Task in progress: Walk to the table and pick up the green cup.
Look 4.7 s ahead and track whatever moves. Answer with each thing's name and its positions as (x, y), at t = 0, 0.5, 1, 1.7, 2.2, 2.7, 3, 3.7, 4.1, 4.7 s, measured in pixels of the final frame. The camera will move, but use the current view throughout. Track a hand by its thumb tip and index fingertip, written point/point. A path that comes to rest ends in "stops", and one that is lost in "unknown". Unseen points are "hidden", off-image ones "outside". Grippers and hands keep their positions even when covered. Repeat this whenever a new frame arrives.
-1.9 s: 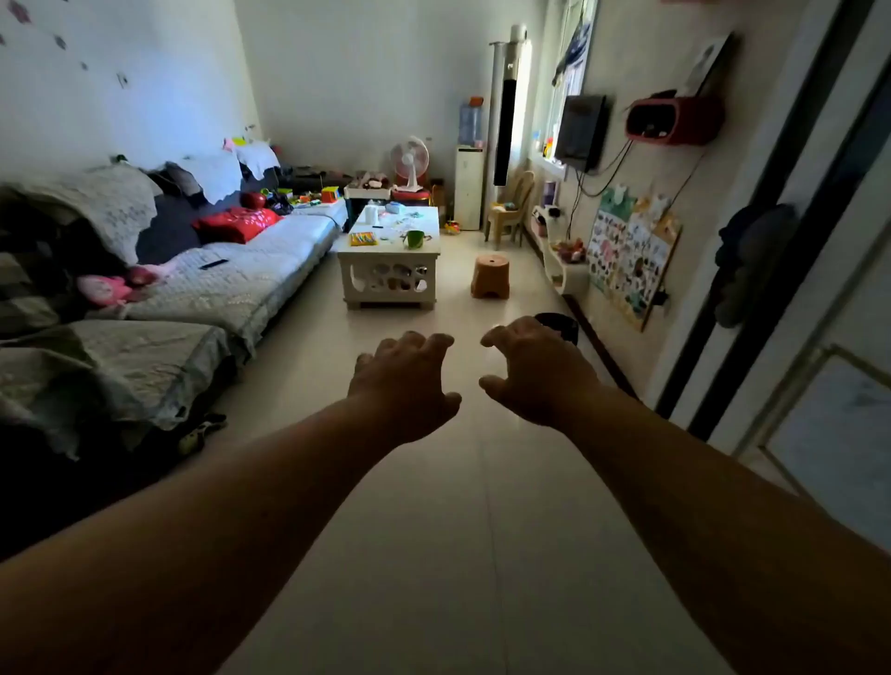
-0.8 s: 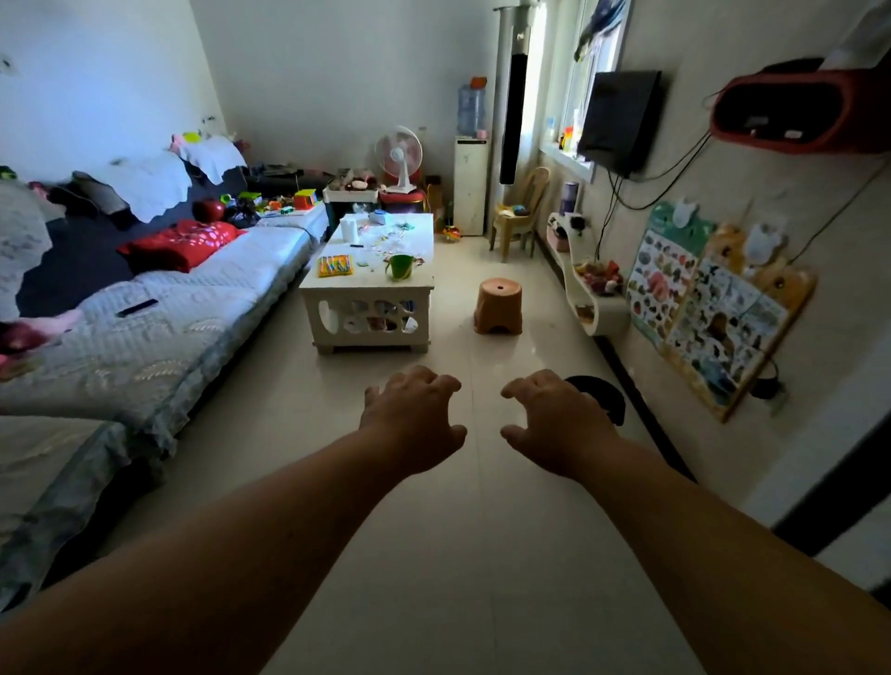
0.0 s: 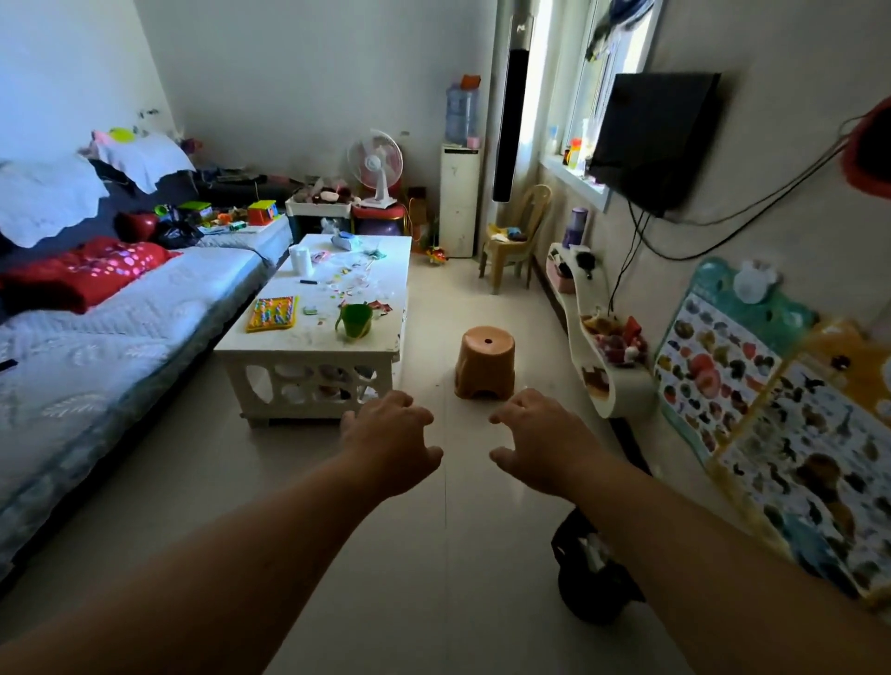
left hand: (446, 449)/(435, 410) (443, 315)/(439, 304) (458, 247)/(452, 246) (408, 211)/(404, 211) (362, 210)/(350, 214) (348, 227)/(335, 228) (351, 253)/(338, 256) (371, 282)/(357, 280) (409, 285)/(395, 284) (369, 298)/(361, 322)
right hand: (485, 449)/(486, 412) (462, 309)/(463, 295) (471, 247)/(470, 241) (416, 209)/(414, 208) (362, 211)/(354, 212) (353, 226)/(340, 225) (353, 255)/(342, 253) (371, 281)/(360, 277) (406, 279)/(396, 274) (396, 290)/(385, 288)

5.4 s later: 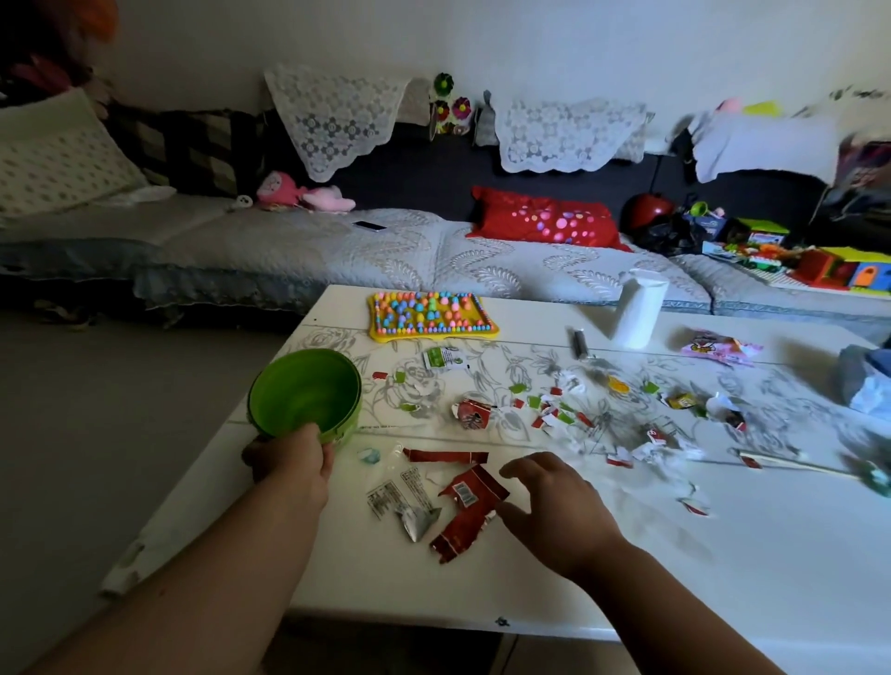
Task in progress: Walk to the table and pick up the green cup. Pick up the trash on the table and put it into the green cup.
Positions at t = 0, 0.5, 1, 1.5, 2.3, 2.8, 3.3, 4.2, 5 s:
green cup: (306, 398) (285, 377) (279, 339) (303, 389) (306, 370) (301, 375) (292, 373) (312, 375) (330, 381)
clear printed wrapper: (391, 494) (391, 494) (391, 494) (391, 494) (388, 359) (328, 367) (262, 376) stops
clear wrapper with blue spot: (369, 455) (369, 455) (369, 455) (369, 455) (369, 455) (369, 455) (369, 455) (435, 434) (457, 372)
large red wrapper: (469, 509) (469, 509) (469, 509) (469, 509) (469, 509) (469, 509) (469, 509) (469, 509) (473, 419)
left hand: (314, 428)/(289, 429) (286, 403)/(264, 385) (282, 361)/(287, 364) (276, 389)/(244, 379) (288, 379)/(263, 355) (299, 388)/(274, 357) (277, 383)/(250, 358) (298, 380)/(274, 356) (324, 381)/(298, 355)
right hand: (492, 498)/(494, 464) (457, 481)/(459, 456) (412, 477)/(412, 450) (388, 500)/(388, 444) (418, 369)/(417, 381) (321, 389)/(334, 394) (370, 460)/(390, 425) (451, 471)/(453, 448) (493, 390)/(480, 386)

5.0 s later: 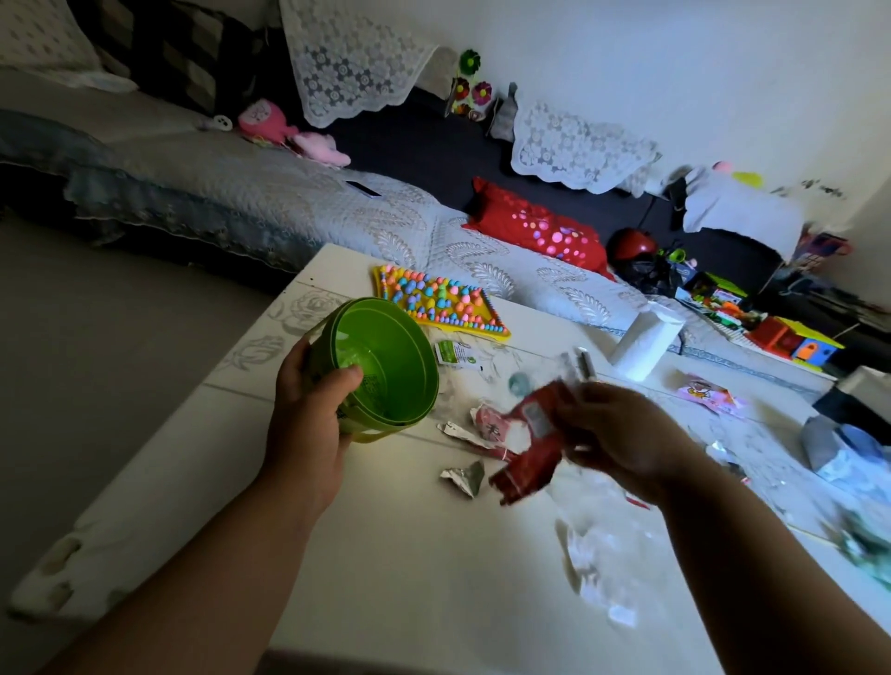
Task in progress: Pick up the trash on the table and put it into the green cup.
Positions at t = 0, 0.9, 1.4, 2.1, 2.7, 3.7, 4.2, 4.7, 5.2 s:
green cup: (376, 367) (373, 369) (379, 370) (366, 360) (370, 361) (381, 364) (362, 358) (348, 352) (344, 357)
clear wrapper with blue spot: (521, 384) (370, 331) hidden hidden hidden hidden hidden hidden hidden
large red wrapper: (536, 443) (379, 365) (367, 355) stops
silver foil scrap: (465, 479) (465, 479) (465, 479) (465, 477) hidden (438, 308) hidden hidden hidden
crumpled red and white packet: (489, 423) (489, 423) (489, 423) (489, 423) (488, 420) (449, 338) hidden hidden hidden
red and silver wrapper strip: (476, 441) (476, 441) (476, 441) (476, 441) (476, 441) (476, 441) (476, 441) (476, 441) (423, 542)
left hand: (365, 366)/(326, 325) (364, 372)/(328, 330) (360, 376)/(329, 334) (346, 361)/(318, 329) (350, 359)/(323, 326) (362, 366)/(331, 332) (340, 358)/(309, 329) (326, 354)/(300, 326) (319, 357)/(291, 328)
right hand: (556, 412)/(544, 405) (399, 343)/(397, 324) (433, 337)/(414, 338) (462, 483)/(479, 483) (484, 416)/(500, 438) (447, 330)/(460, 308) (460, 408)/(473, 409) (450, 495)/(461, 479) (417, 521)/(425, 537)

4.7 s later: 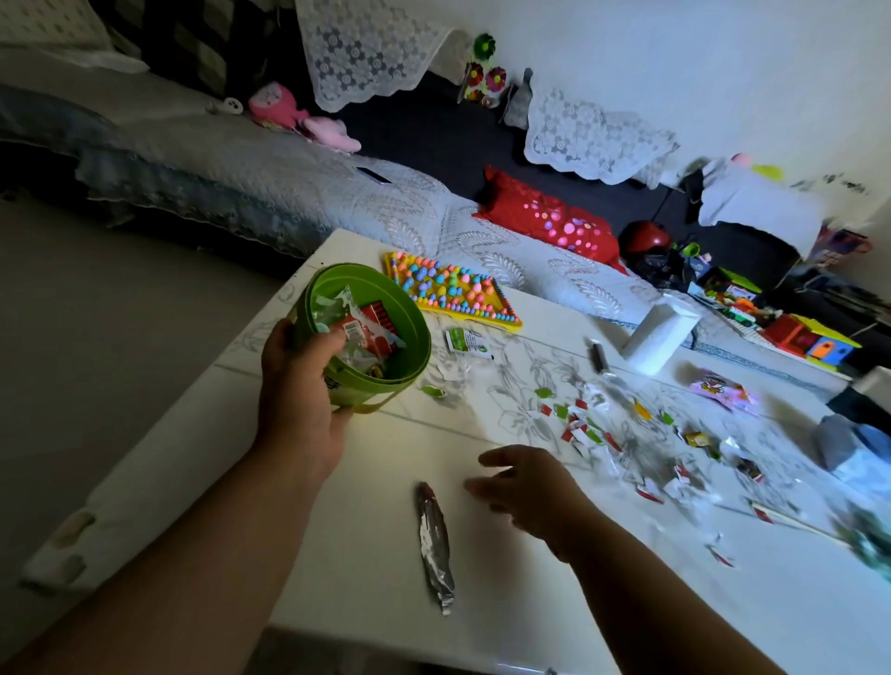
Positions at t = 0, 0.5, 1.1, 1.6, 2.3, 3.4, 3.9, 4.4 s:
green cup: (362, 334) (357, 339) (373, 349) (364, 325) (359, 309) (325, 304) (306, 309) (341, 320)
red and silver wrapper strip: (434, 546) (446, 522) (381, 353) (385, 323) stops
small green scrap: (433, 391) (433, 391) (433, 391) (433, 391) (422, 379) hidden hidden (368, 280)
left hand: (340, 335)/(313, 306) (333, 338)/(304, 308) (362, 344)/(332, 314) (346, 320)/(310, 301) (349, 300)/(313, 285) (308, 302)/(267, 282) (285, 304)/(244, 284) (325, 312)/(292, 288)
right hand: (462, 481)/(473, 466) (429, 506)/(437, 522) (378, 331)/(396, 316) (425, 387)/(444, 390) (413, 381)/(424, 375) (384, 346)/(392, 336) (393, 362)/(401, 355) (346, 299)/(363, 288)

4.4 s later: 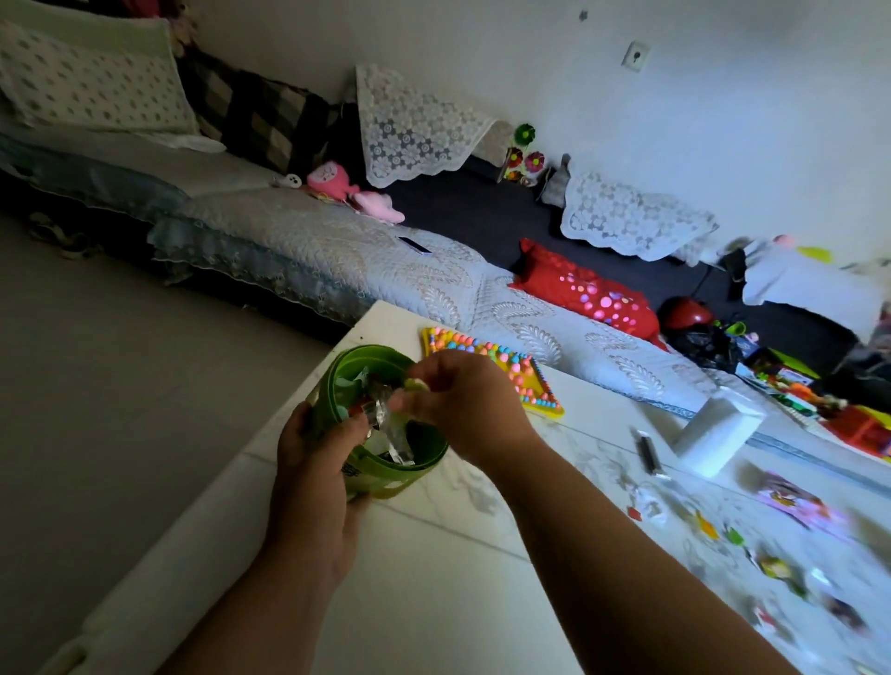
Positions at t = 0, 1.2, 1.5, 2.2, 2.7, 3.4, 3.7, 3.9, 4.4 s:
green cup: (380, 419) (420, 416) (424, 414) (438, 429) (482, 454) (545, 491) (565, 506) (568, 508) (596, 539)
green and white sachet: (508, 430) (508, 430) (496, 429) (540, 428) (489, 450) (569, 505) stops
thin translucent white wrapper: outside outside outside outside outside outside outside (755, 655) (735, 443)
left hand: (365, 412)/(333, 380) (400, 411)/(376, 380) (407, 410)/(383, 378) (426, 422)/(401, 390) (473, 451)/(433, 408) (534, 481)/(507, 451) (552, 498)/(523, 458) (555, 499)/(528, 459) (583, 533)/(550, 474)
right hand: (388, 400)/(407, 390) (536, 393)/(537, 405) (496, 438)/(508, 433) (541, 431)/(549, 415) (499, 441)/(511, 385) outside/(679, 661) outside (746, 655)/(745, 659) (717, 451)/(727, 448)

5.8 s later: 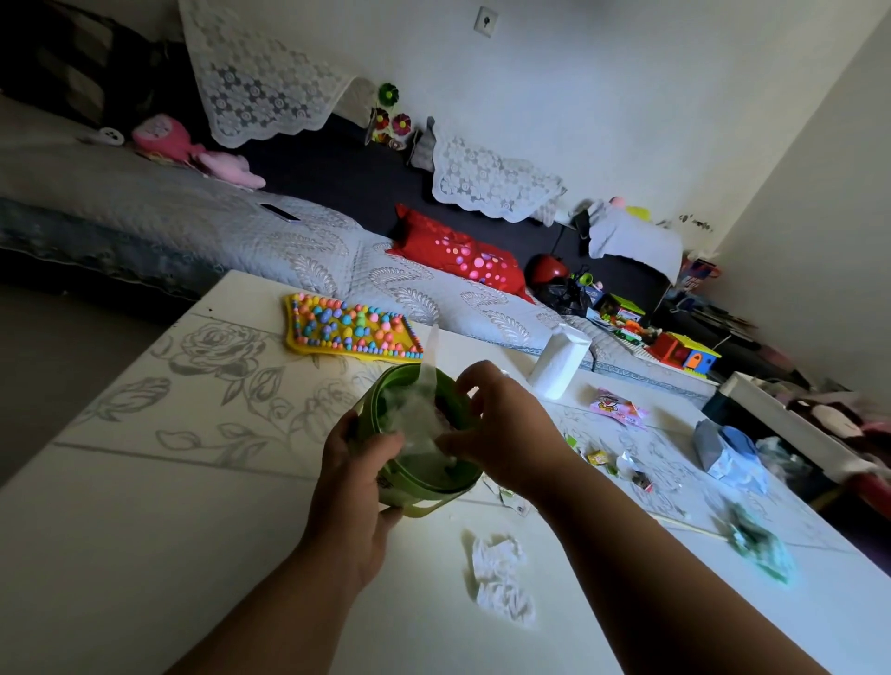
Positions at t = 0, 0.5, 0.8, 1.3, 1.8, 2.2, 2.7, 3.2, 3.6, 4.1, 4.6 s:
green cup: (419, 438) (419, 439) (414, 435) (403, 433) (412, 440) (434, 440) (463, 432) (456, 427) (451, 425) (425, 416) (426, 418)
thin translucent white wrapper: (420, 418) (418, 433) (420, 440) stops
crumpled white tissue: (501, 578) (501, 578) (501, 578) (511, 578) (414, 412) (413, 424) (393, 408) stops
crumpled white wrapper with red marks: (592, 502) (592, 502) (592, 502) (592, 502) (592, 502) (592, 502) (592, 502) (574, 501) (584, 487) (562, 545) (562, 545)
small crumpled white paper: (503, 427) (503, 427) (503, 427) (503, 427) (503, 427) (503, 427) (503, 427) (503, 427) (503, 427) (503, 427) (529, 464)
left hand: (398, 437)/(373, 396) (402, 440)/(377, 396) (394, 437)/(373, 397) (383, 432)/(363, 395) (399, 436)/(376, 397) (423, 440)/(403, 400) (446, 431)/(429, 404) (440, 422)/(426, 399) (432, 420)/(423, 394) (402, 411)/(384, 384) (404, 415)/(385, 385)
right hand: (440, 440)/(444, 390) (407, 445)/(401, 458) (467, 435)/(437, 432) (488, 579)/(495, 543) (425, 407)/(438, 375) (424, 444)/(420, 439) (601, 491)/(593, 473) (571, 497)/(590, 504) (583, 484)/(593, 486) (526, 453)/(531, 435) (520, 480)/(534, 459)

